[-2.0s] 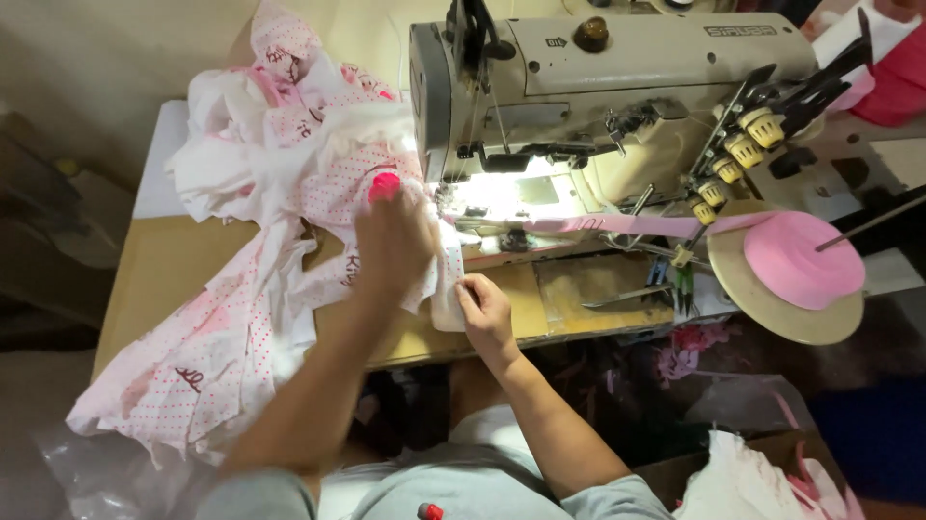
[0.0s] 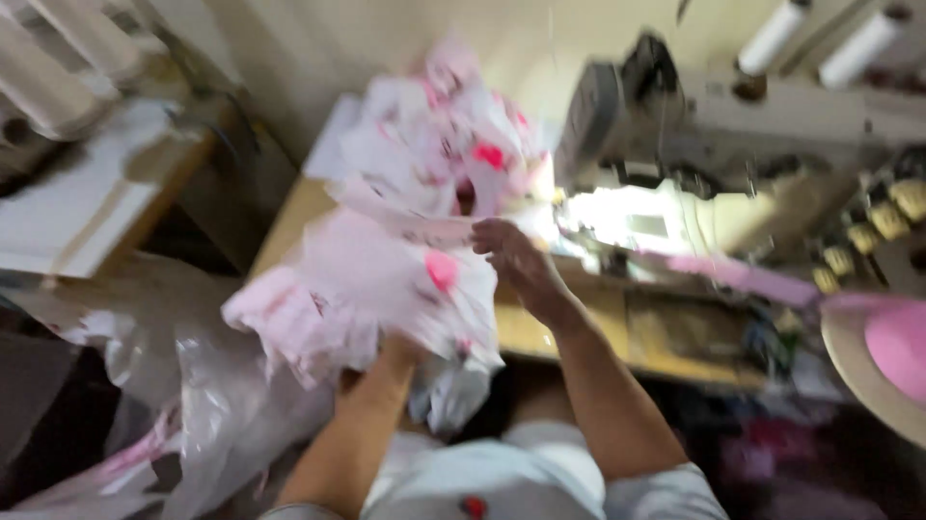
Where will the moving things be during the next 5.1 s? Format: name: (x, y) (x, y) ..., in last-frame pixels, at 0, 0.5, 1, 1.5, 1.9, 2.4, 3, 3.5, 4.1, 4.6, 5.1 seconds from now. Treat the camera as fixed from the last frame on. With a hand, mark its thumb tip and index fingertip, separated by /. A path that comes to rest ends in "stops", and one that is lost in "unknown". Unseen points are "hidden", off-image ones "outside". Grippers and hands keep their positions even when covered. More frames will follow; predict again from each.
white and pink printed fabric piece: (412, 282) (495, 276) (525, 273) (546, 243) (536, 257) (534, 245) (513, 258) (528, 242) (510, 205) (462, 169) (467, 162)
white and pink printed fabric piece: (287, 318) (287, 318) (287, 318) (287, 318) (287, 318) (287, 318) (287, 318) (287, 318) (287, 318) (287, 318) (320, 297)
left hand: (403, 378)/(428, 345) (531, 263)/(532, 261) (545, 275)/(544, 239) (539, 263)/(534, 247) (514, 182)/(524, 168) (501, 326)/(502, 321) (538, 220)/(543, 203) (517, 282)/(526, 248) (508, 201)/(506, 206) (461, 228)/(455, 223) (398, 299)/(397, 290)
right hand: (493, 270)/(479, 233) (514, 312)/(513, 313) (580, 322)/(577, 328) (564, 318)/(560, 319) (546, 302)/(546, 306) (549, 298)/(551, 291) (557, 314)/(562, 293) (566, 319)/(558, 303) (565, 260)/(557, 249) (541, 313)/(535, 296) (535, 309)/(529, 299)

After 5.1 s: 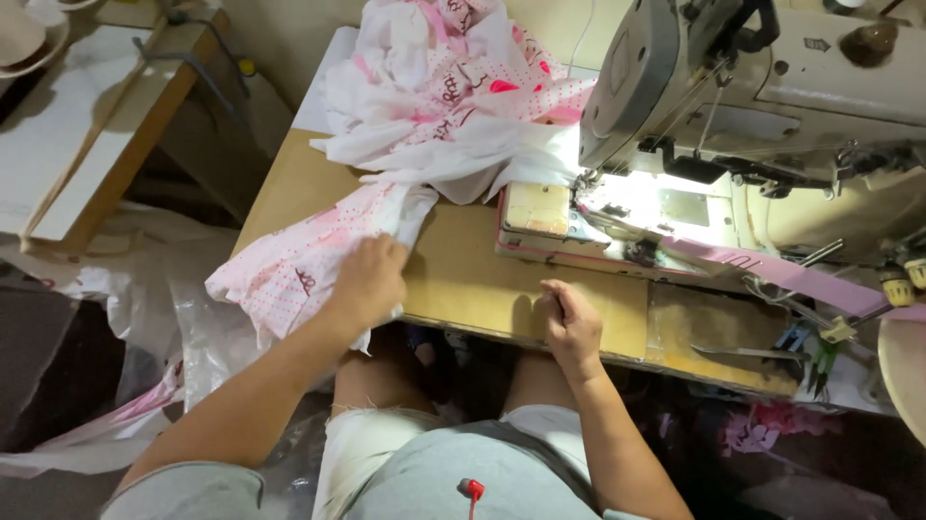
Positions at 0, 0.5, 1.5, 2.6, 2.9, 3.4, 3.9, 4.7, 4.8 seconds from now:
white and pink printed fabric piece: (315, 263) (338, 225) (511, 303) (542, 288) (538, 253) (564, 249) (557, 281) (530, 211) (540, 202)
left hand: (396, 274)/(395, 264) (351, 153)/(349, 134) (515, 198)/(538, 168) (576, 235)/(583, 209) (482, 275)/(487, 257) (553, 214)/(556, 184) (502, 336)/(515, 335) (530, 200)/(528, 185) (535, 181)/(546, 156)
right hand: (547, 295)/(541, 283) (477, 281)/(488, 234) (542, 306)/(536, 302) (582, 304)/(579, 309) (571, 302)/(567, 311) (576, 262)/(574, 269) (678, 343)/(679, 333) (578, 278)/(570, 283) (575, 271)/(568, 273)

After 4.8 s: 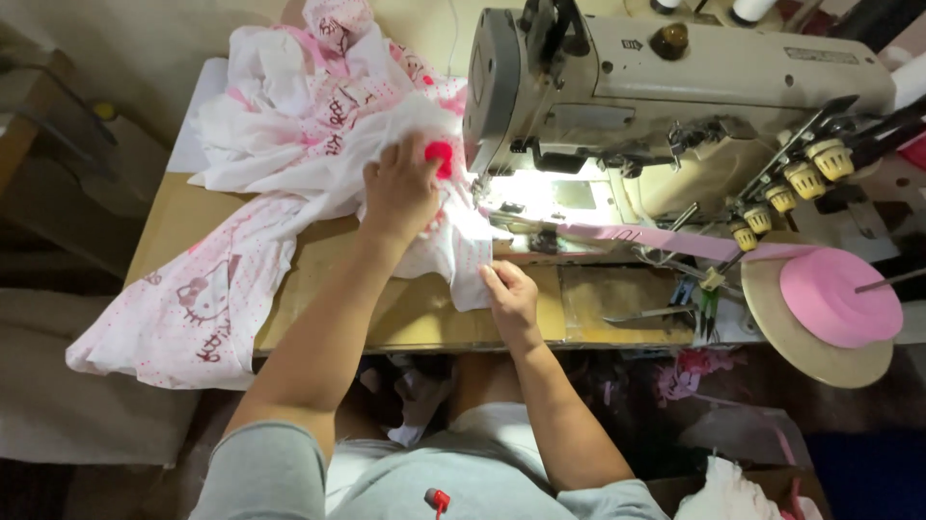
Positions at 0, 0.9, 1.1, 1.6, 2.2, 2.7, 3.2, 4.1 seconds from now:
white and pink printed fabric piece: (434, 209) (390, 142) (409, 243) (451, 324) (339, 289) (416, 300) (438, 288) (426, 263)
left hand: (431, 190)/(438, 165) (408, 163)/(410, 145) (403, 304)/(410, 299) (398, 380)/(400, 379) (350, 352)/(361, 338) (452, 255)/(454, 243) (469, 224)/(463, 209) (450, 213)/(436, 186)
right hand: (485, 269)/(479, 272) (480, 261)/(481, 231) (488, 281)/(468, 267) (589, 296)/(594, 298) (402, 342)/(408, 316) (481, 313)/(484, 321) (526, 286)/(525, 291) (477, 309)/(472, 305)

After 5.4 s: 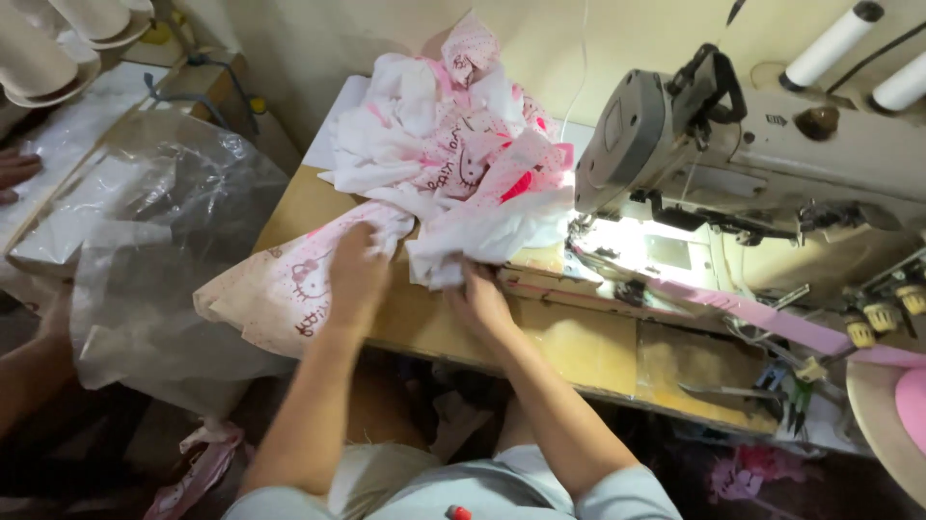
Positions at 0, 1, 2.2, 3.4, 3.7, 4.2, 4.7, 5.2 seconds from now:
white and pink printed fabric piece: (485, 217) (513, 175) stops
white and pink printed fabric piece: (304, 282) (369, 298) (462, 372) (515, 303) (515, 306) (534, 327) (554, 313) (561, 288)
left hand: (382, 249)/(369, 229) (366, 302)/(368, 270) (482, 326)/(497, 308) (521, 244)/(546, 223) (524, 235)/(533, 238) (539, 279)/(548, 269) (568, 270)/(576, 245) (514, 231)/(518, 212)
right hand: (444, 289)/(455, 263) (423, 273)/(428, 271) (512, 339)/(526, 284) (547, 342)/(545, 331) (537, 331)/(538, 336) (548, 353)/(550, 363) (583, 341)/(579, 347) (572, 333)/(571, 345)

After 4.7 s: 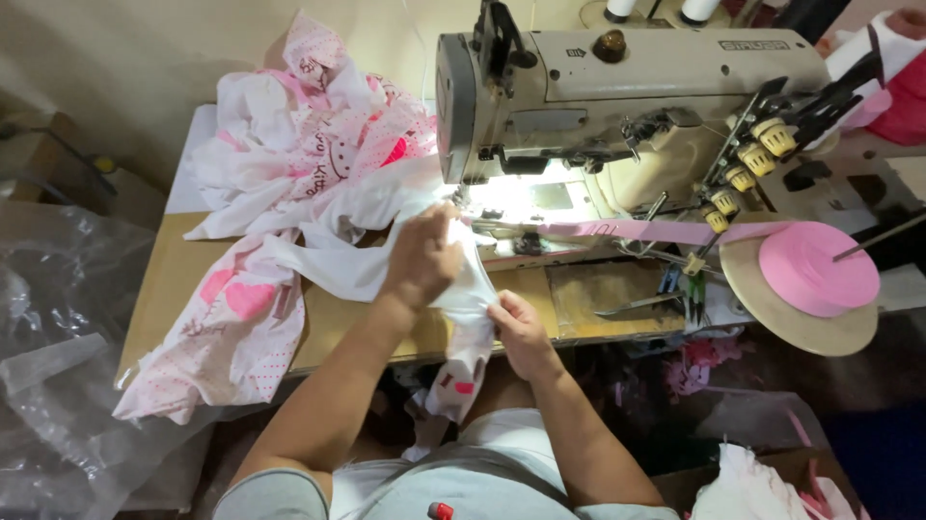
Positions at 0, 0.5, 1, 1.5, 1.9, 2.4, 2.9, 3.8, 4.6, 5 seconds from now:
white and pink printed fabric piece: (449, 289) (450, 263) (454, 273) (456, 289) (425, 283) (397, 228) (409, 225) (421, 292) (459, 271) (401, 312)
left hand: (455, 244)/(454, 218) (394, 222)/(394, 202) (430, 343)/(437, 349) (432, 350)/(451, 335) (404, 281)/(410, 256) (430, 250)/(435, 233) (442, 252)/(443, 226) (425, 340)/(426, 333) (448, 318)/(445, 277) (398, 398)/(399, 391)
right hand: (488, 306)/(486, 312) (475, 301)/(477, 313) (466, 293)/(467, 287) (515, 270)/(509, 270) (485, 291)/(475, 301) (478, 292)/(473, 291) (481, 295)/(481, 266) (466, 295)/(449, 285) (549, 291)/(548, 306) (467, 312)/(465, 297)

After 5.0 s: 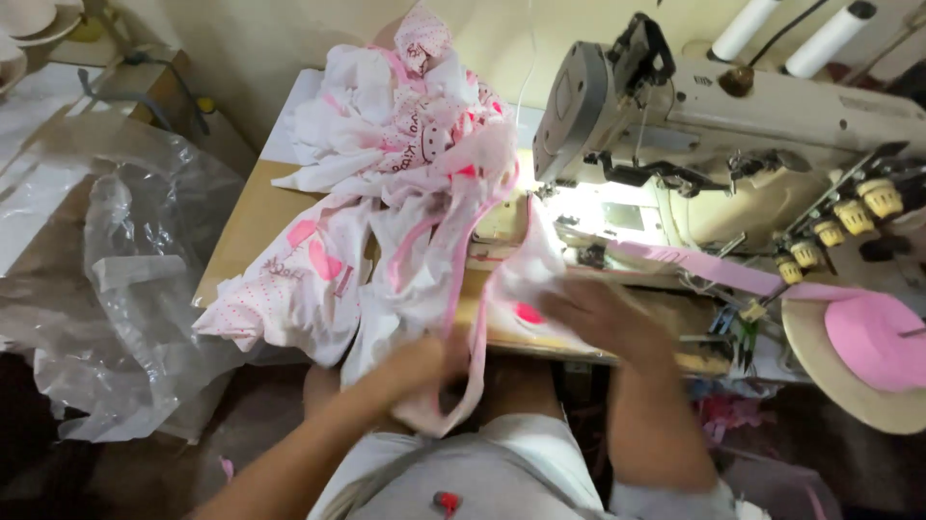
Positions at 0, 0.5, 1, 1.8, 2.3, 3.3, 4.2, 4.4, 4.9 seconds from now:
white and pink printed fabric piece: (470, 289) (422, 274) (463, 255) (490, 262) (493, 256) (496, 272) (476, 196) (463, 182) (470, 183)
white and pink printed fabric piece: (297, 282) (297, 282) (297, 282) (297, 282) (297, 282) (297, 282) (297, 282) (313, 280) (337, 285)
left hand: (443, 371)/(444, 365) (432, 336)/(440, 315) (513, 249)/(528, 241) (527, 302)/(538, 265) (509, 204)/(516, 187) (468, 317)/(497, 304) (444, 185)/(451, 148) (321, 224)/(311, 212) (388, 305)/(384, 287)
right hand: (546, 297)/(540, 285) (463, 335)/(475, 308) (530, 291)/(519, 287) (566, 302)/(566, 312) (532, 285)/(539, 300) (553, 323)/(553, 301) (433, 295)/(433, 259) (407, 215)/(419, 188) (421, 240)/(422, 232)

